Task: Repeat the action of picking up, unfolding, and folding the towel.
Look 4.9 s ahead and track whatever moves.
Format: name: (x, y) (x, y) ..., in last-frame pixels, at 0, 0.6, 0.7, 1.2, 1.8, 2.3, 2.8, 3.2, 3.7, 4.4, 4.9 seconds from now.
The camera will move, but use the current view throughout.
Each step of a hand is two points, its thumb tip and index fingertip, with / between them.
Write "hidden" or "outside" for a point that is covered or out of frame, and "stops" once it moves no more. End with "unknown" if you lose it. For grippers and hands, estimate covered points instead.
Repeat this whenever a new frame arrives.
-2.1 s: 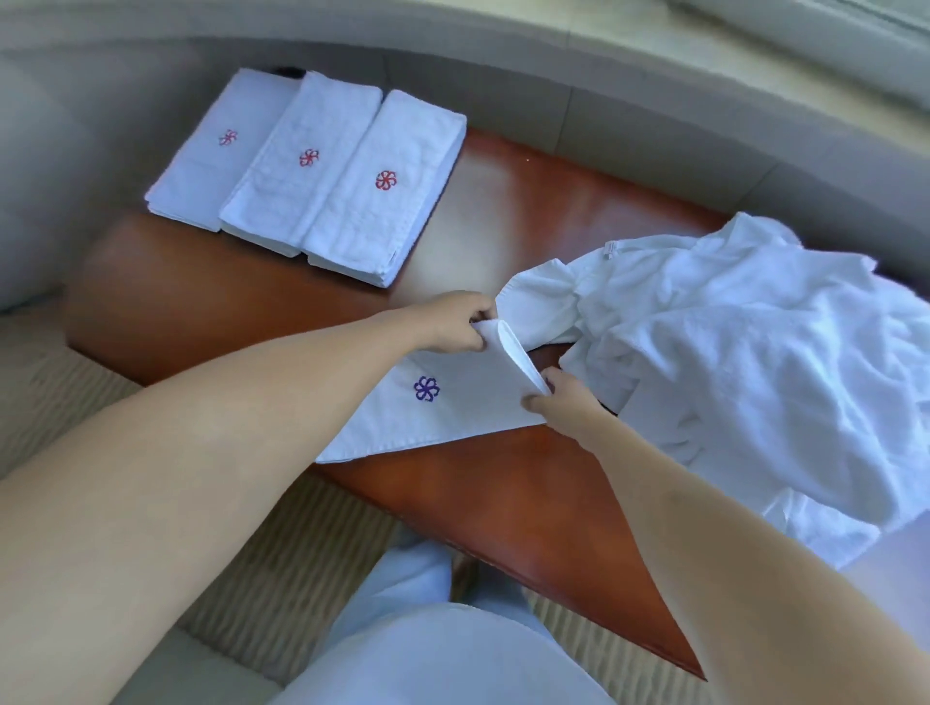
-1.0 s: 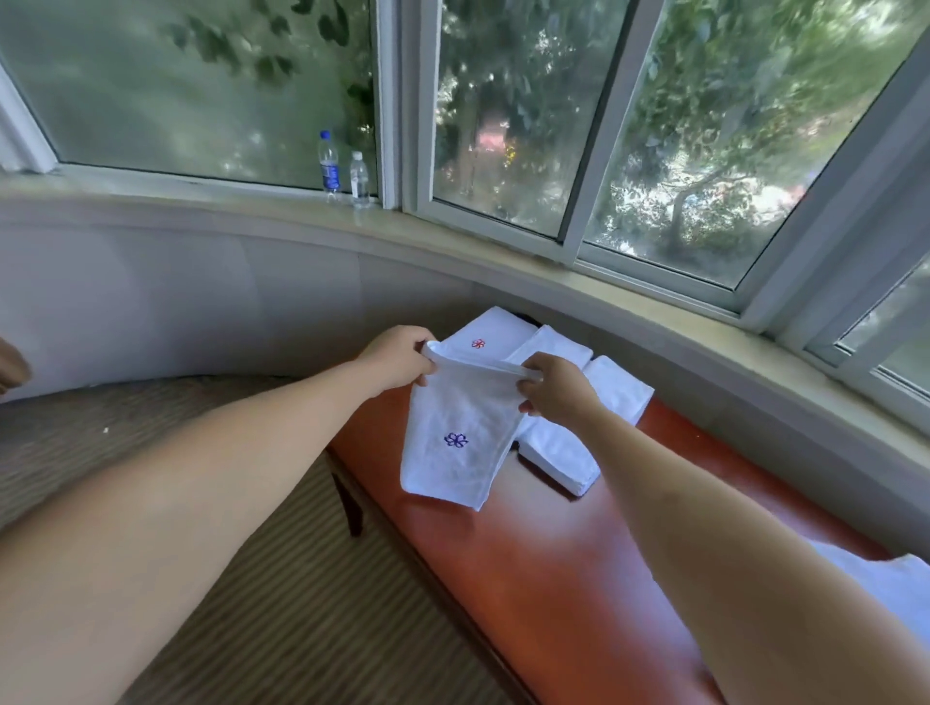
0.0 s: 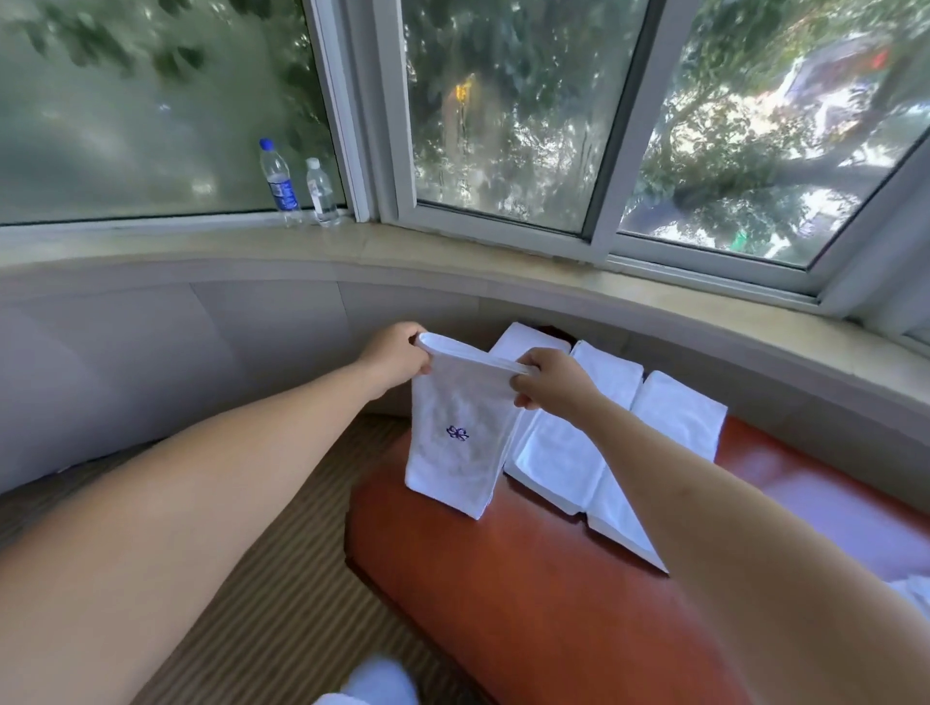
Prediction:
white towel with purple flower: (459, 426) (491, 367) (494, 362) (505, 369) (507, 383) stops
left hand: (421, 369)/(429, 355) (479, 306)/(485, 301) (487, 299)/(492, 296) (506, 301)/(508, 302) (514, 317)/(518, 312) (512, 376)/(528, 360) (459, 445)/(479, 424) (485, 485)/(503, 462) outside/(671, 673) outside outside
right hand: (522, 384)/(515, 380) (559, 325)/(553, 320) (562, 317)/(556, 312) (566, 319)/(567, 318) (572, 339)/(571, 335) (531, 377)/(537, 361) (479, 457)/(495, 433) (498, 496)/(522, 474) outside outside outside

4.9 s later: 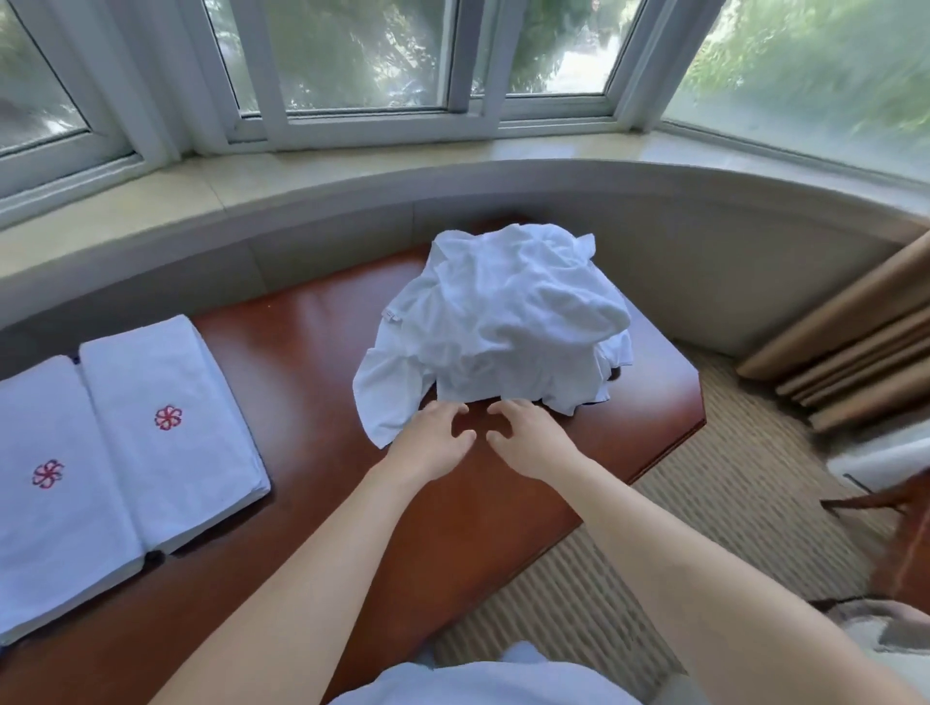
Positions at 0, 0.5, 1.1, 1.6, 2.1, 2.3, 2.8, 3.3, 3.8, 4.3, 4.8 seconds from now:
white towel with red flower: (530, 298) (530, 298) (531, 303) (549, 273) (587, 170) (562, 227) (502, 427) (468, 553) (404, 486) (418, 468) (413, 466)
left hand: (470, 430)/(465, 405) (490, 357)/(474, 341) (503, 331)/(512, 352) (499, 276)/(512, 290) (545, 219)/(510, 222) (598, 214)/(568, 235) (495, 370)/(480, 363) (467, 512)/(466, 495) (438, 489)/(438, 485) (451, 509)/(411, 517) (446, 488)/(453, 487)
right hand: (492, 432)/(492, 409) (536, 340)/(524, 322) (590, 296)/(585, 298) (602, 177)/(600, 188) (646, 17)/(647, 33) (619, 71)/(624, 85) (519, 336)/(519, 337) (463, 497)/(445, 486) (455, 418)/(439, 418) (507, 413)/(492, 421) (470, 454)/(457, 457)

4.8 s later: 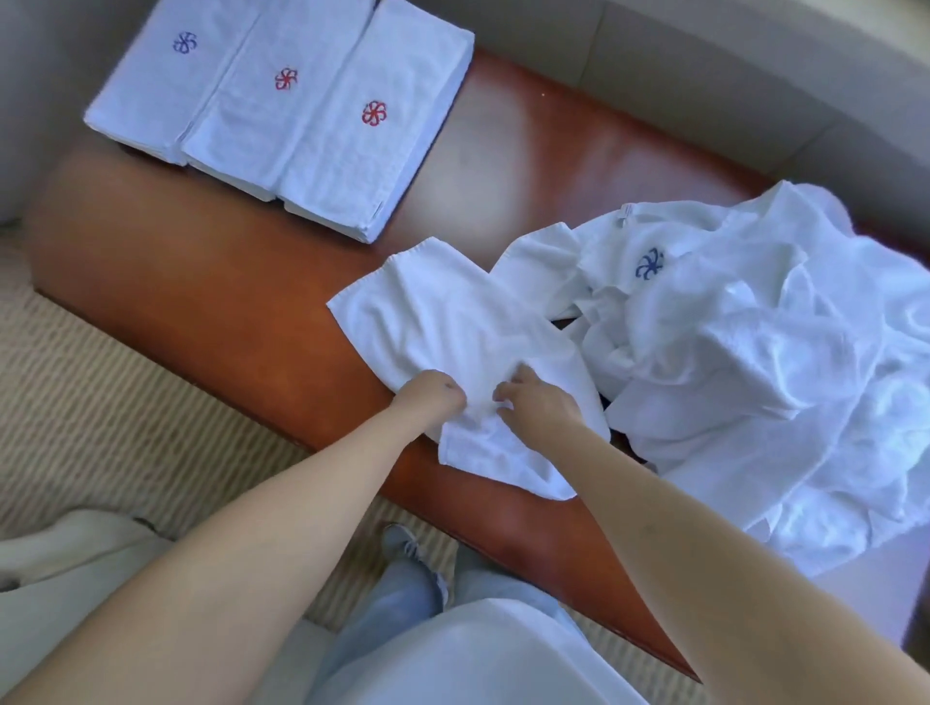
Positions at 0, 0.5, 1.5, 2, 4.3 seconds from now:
white towel with red flower: (465, 356) (486, 335) (476, 388) (491, 392) (419, 348)
left hand: (453, 403)/(457, 410) (449, 301)/(449, 284) (431, 355)/(430, 337) (479, 305)/(472, 307) (313, 343)/(328, 343)
right hand: (508, 409)/(499, 397) (546, 333)/(564, 318) (534, 399)/(555, 392) (553, 403)/(566, 414) (570, 275)/(576, 270)

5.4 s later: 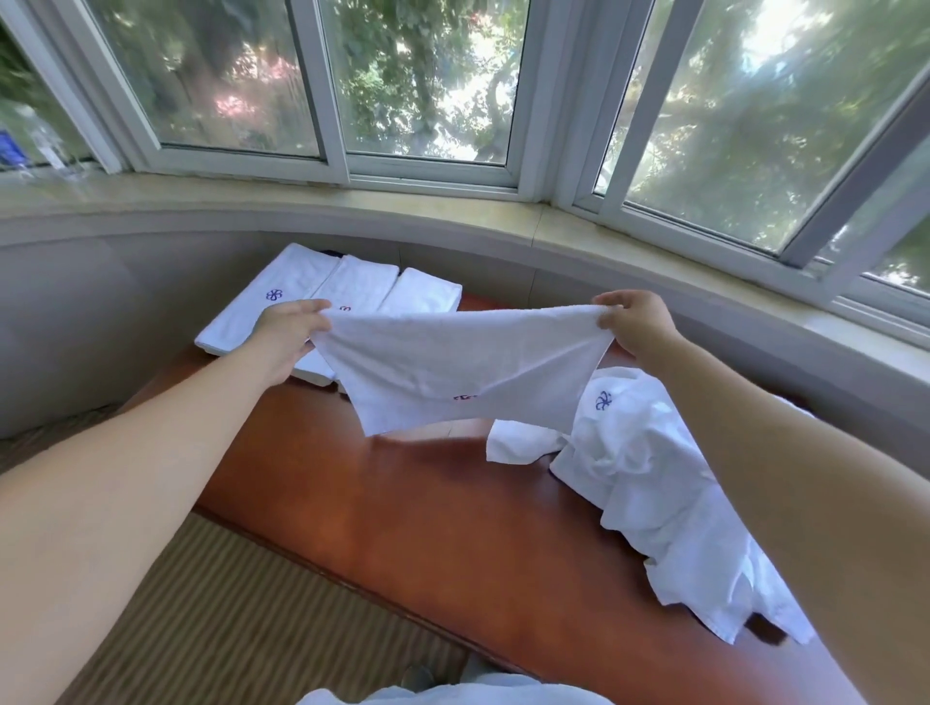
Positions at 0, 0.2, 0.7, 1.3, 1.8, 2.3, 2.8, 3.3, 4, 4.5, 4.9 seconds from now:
white towel with red flower: (462, 366) (468, 373) (468, 408) (472, 509) (465, 476) (466, 476) (471, 465) (470, 475) stops
left hand: (332, 327)/(334, 306) (336, 351)/(342, 325) (332, 348)/(326, 351) (350, 397)/(354, 388) (377, 518)/(367, 507) (367, 558)/(361, 556) (374, 418)/(374, 420) (362, 540)/(359, 552) (364, 557)/(356, 553) (367, 555)/(355, 561) (363, 549)/(348, 561)
right hand: (606, 326)/(590, 306) (620, 325)/(601, 316) (626, 356)/(621, 359) (626, 411)/(619, 416) (546, 528)/(547, 524) (579, 554)/(584, 544) (582, 445)/(584, 440) (587, 554)/(582, 557) (574, 550)/(574, 547) (576, 547)/(582, 565) (576, 550)/(578, 563)

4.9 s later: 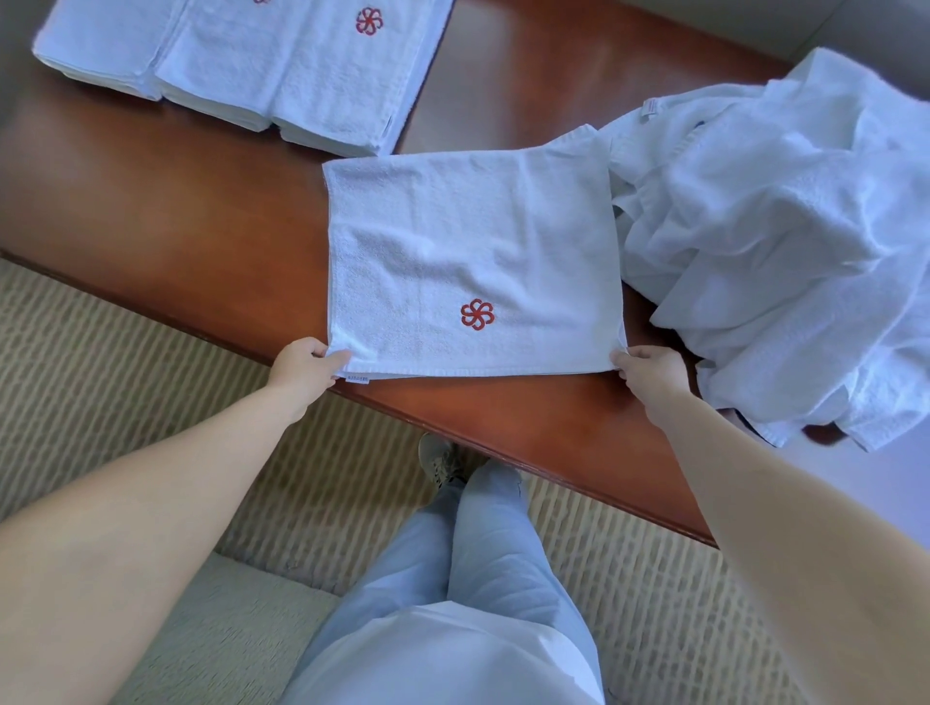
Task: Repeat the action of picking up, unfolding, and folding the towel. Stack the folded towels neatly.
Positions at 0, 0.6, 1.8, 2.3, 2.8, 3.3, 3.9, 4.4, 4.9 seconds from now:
white towel with red flower: (474, 265) (479, 273) (489, 434) (448, 312) (446, 249) (447, 282) (444, 302) stops
left hand: (346, 353)/(329, 367) (305, 330)/(297, 316) (133, 378)/(151, 377) (266, 216)/(270, 215) (290, 124)/(290, 131) (294, 287)/(285, 270) (298, 351)/(300, 343) (291, 345)/(296, 342) (366, 312)/(364, 280)
right hand: (615, 352)/(614, 366) (677, 327)/(669, 315) (839, 414)/(840, 400) (640, 216)/(619, 221) (611, 129)/(604, 136) (605, 286)/(604, 284) (594, 361)/(587, 358) (594, 364)/(589, 359) (495, 322)/(498, 289)

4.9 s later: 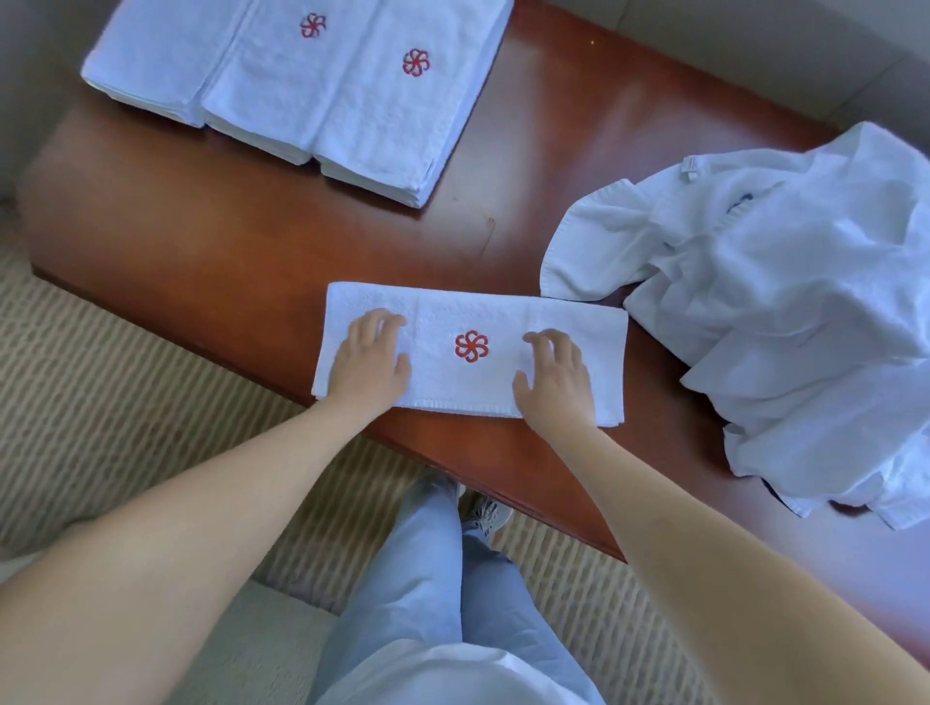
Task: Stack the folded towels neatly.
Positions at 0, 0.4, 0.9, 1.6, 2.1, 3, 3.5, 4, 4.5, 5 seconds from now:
white towel with red flower: (469, 350) (469, 350) (469, 350) (466, 326) (501, 360) (352, 317) outside outside outside outside
left hand: (399, 356)/(398, 323) (416, 345)/(420, 308) (398, 338)/(395, 298) (598, 336)/(616, 305) (601, 328)/(612, 333) (219, 127)/(228, 101) outside outside outside outside
right hand: (526, 375)/(531, 341) (508, 359)/(514, 319) (561, 353)/(576, 316) (617, 415)/(612, 399) (609, 411)/(611, 401) (520, 179)/(488, 185) outside outside outside outside

